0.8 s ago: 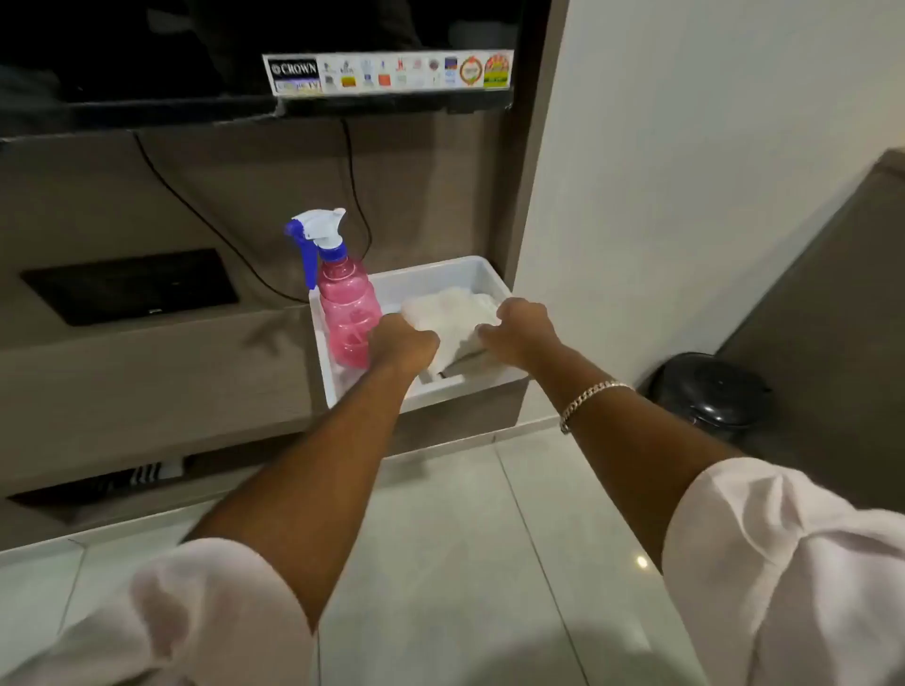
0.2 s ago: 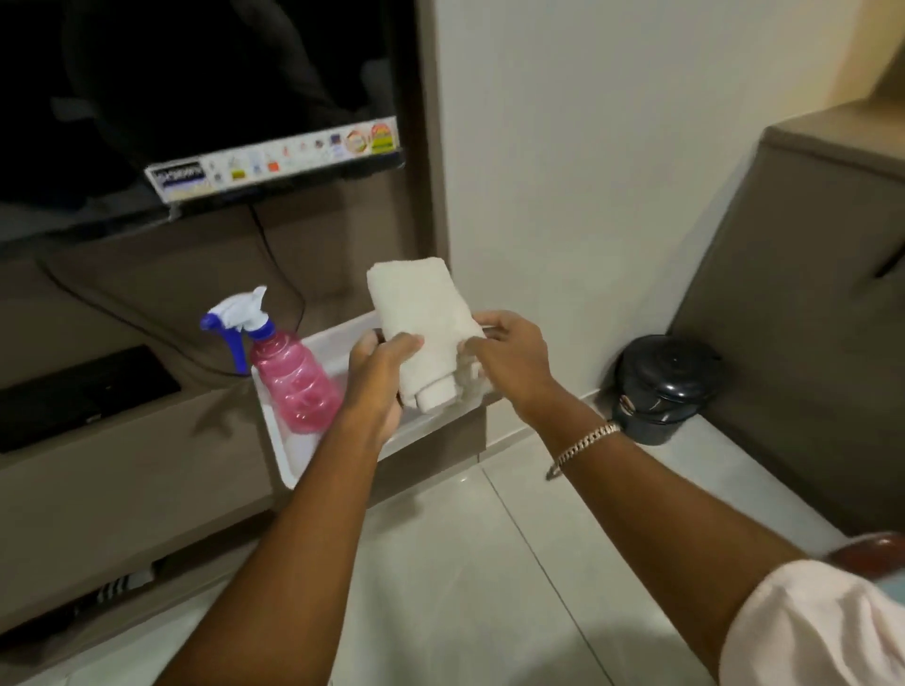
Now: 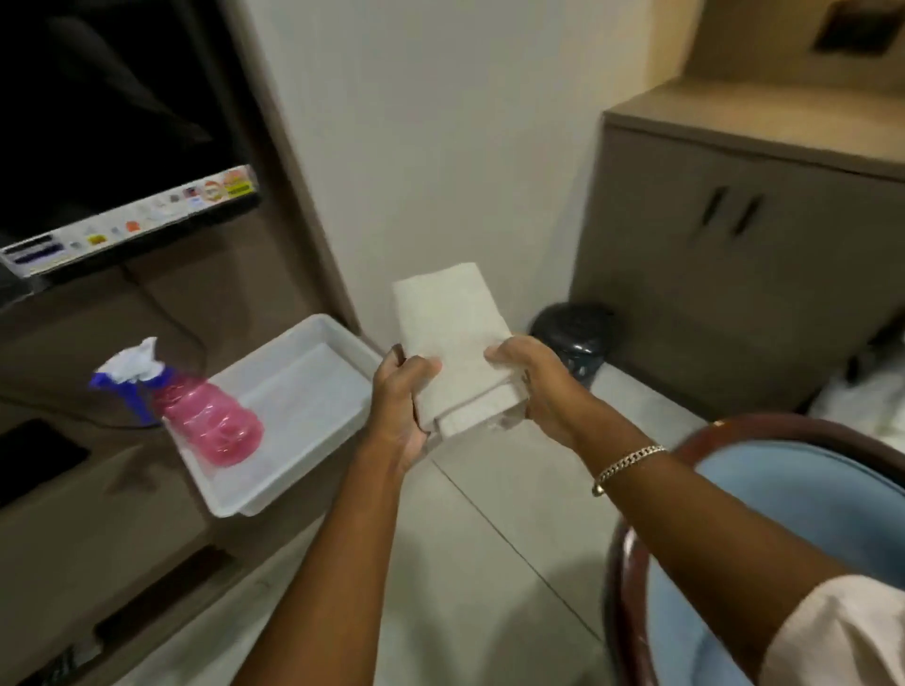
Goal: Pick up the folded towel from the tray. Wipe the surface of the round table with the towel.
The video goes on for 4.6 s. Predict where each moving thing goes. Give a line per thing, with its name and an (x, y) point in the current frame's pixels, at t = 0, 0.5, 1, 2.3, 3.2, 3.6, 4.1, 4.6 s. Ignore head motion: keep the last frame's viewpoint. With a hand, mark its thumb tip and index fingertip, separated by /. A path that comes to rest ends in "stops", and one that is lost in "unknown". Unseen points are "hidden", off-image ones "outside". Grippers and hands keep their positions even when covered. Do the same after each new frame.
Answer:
folded white towel: (458, 347) outside outside outside outside outside outside outside
left hand: (443, 368)/(436, 342) outside outside outside outside outside outside outside
right hand: (485, 360)/(485, 356) outside outside outside outside outside outside outside

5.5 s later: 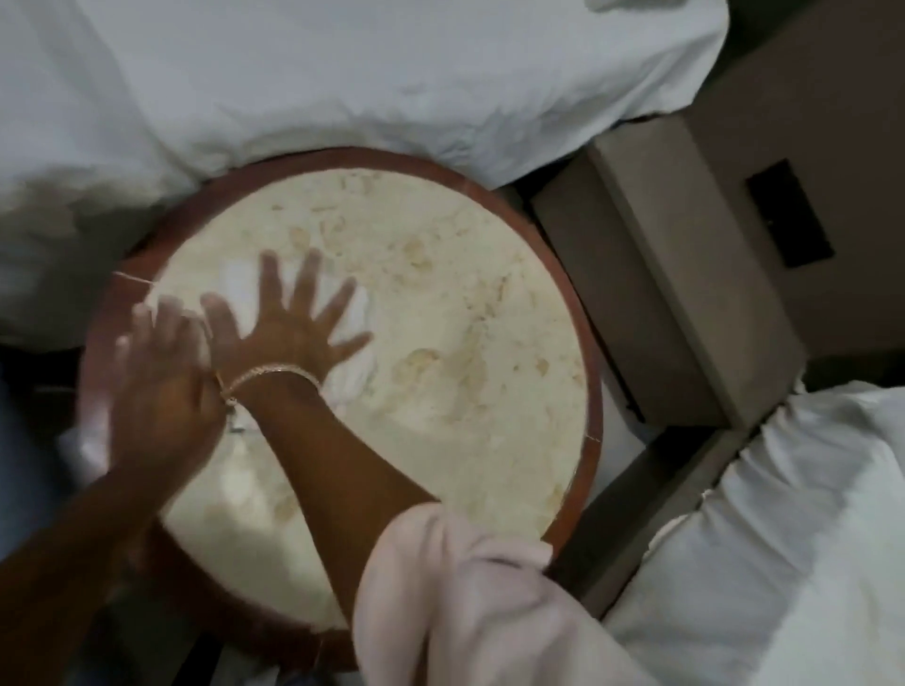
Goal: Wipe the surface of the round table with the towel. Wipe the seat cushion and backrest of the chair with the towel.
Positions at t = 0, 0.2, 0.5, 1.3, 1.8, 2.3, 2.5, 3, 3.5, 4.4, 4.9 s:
folded white towel: (368, 281) (401, 272) (516, 418) outside outside outside outside outside hidden outside hidden
left hand: (206, 355)/(179, 308) (237, 373)/(171, 313) (252, 372)/(186, 311) unknown

